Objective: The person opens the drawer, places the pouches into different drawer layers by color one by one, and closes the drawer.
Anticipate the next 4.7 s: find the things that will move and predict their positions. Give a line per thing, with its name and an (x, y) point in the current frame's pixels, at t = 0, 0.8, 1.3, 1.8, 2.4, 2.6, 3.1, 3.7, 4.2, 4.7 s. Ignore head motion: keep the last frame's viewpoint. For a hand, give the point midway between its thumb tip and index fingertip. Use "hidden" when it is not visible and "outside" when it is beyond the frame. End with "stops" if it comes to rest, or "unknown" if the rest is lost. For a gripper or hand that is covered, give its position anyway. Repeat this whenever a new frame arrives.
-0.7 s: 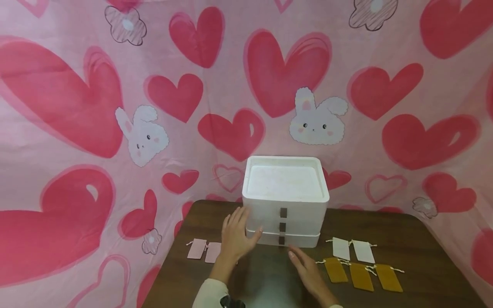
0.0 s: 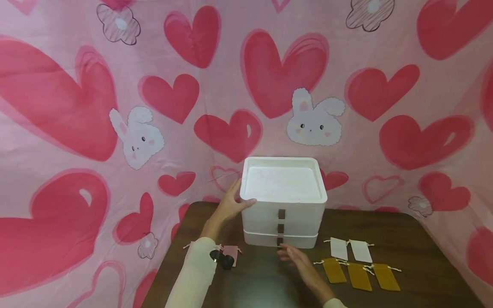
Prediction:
right hand: (286, 249) (287, 227) (283, 220) (280, 216) (280, 221) (280, 220) (280, 223) (279, 228) (279, 232) (281, 240)

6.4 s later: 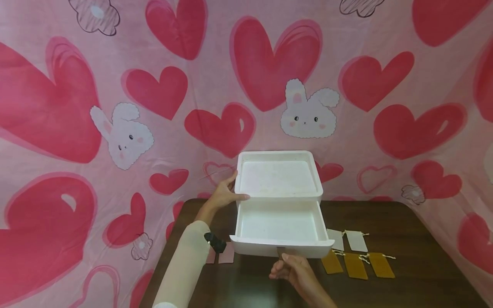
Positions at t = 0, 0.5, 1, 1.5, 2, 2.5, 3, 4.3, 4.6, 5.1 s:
right hand: (281, 266) (281, 265) (285, 268) (298, 263) (316, 254) (343, 243) (357, 237) (337, 235) (336, 235) (332, 239)

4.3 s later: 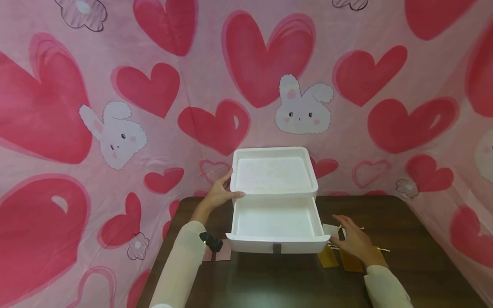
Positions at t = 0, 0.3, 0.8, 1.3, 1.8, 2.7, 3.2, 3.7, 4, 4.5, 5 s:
white drawstring pouch: (330, 232) (330, 232) (330, 232) (328, 229) (330, 230) (332, 229) (334, 224) (338, 217) (342, 210) (344, 202) (339, 195)
right hand: (333, 230) (331, 230) (328, 234) (328, 235) (330, 239) (333, 240) (335, 232) (339, 223) (341, 216) (342, 205) (336, 198)

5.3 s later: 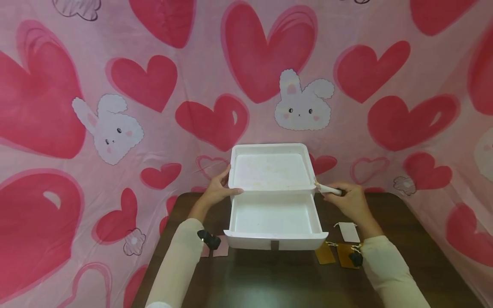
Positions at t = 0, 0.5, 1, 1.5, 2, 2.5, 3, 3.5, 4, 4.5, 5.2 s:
white drawstring pouch: (329, 189) (302, 193) (286, 195) (286, 196) (286, 197) (265, 218) stops
right hand: (325, 193) (296, 197) (281, 200) (282, 199) (280, 200) (278, 200) (280, 200) (287, 200) (307, 198) (326, 196) (344, 206)

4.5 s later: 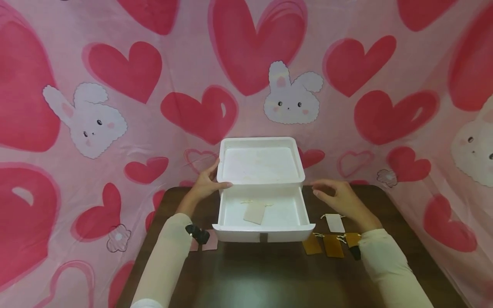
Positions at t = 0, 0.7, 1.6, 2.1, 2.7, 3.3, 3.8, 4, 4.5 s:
right hand: (314, 190) (331, 200) (335, 217) (334, 221) (332, 223) stops

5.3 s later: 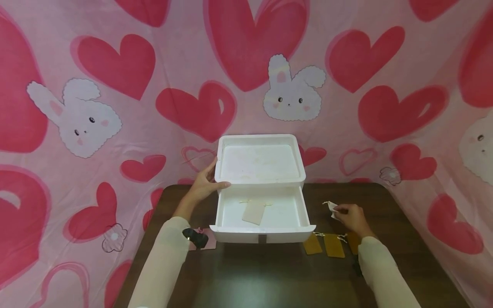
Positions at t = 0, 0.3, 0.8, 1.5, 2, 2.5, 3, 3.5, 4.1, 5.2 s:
white drawstring pouch: (334, 209) (336, 206) (336, 200) (337, 192) (334, 185) (328, 182) (315, 182) (298, 185) (282, 190) (281, 191)
right hand: (337, 214) (339, 212) (339, 206) (341, 199) (337, 192) (331, 189) (318, 189) (300, 192) (285, 197) (284, 198)

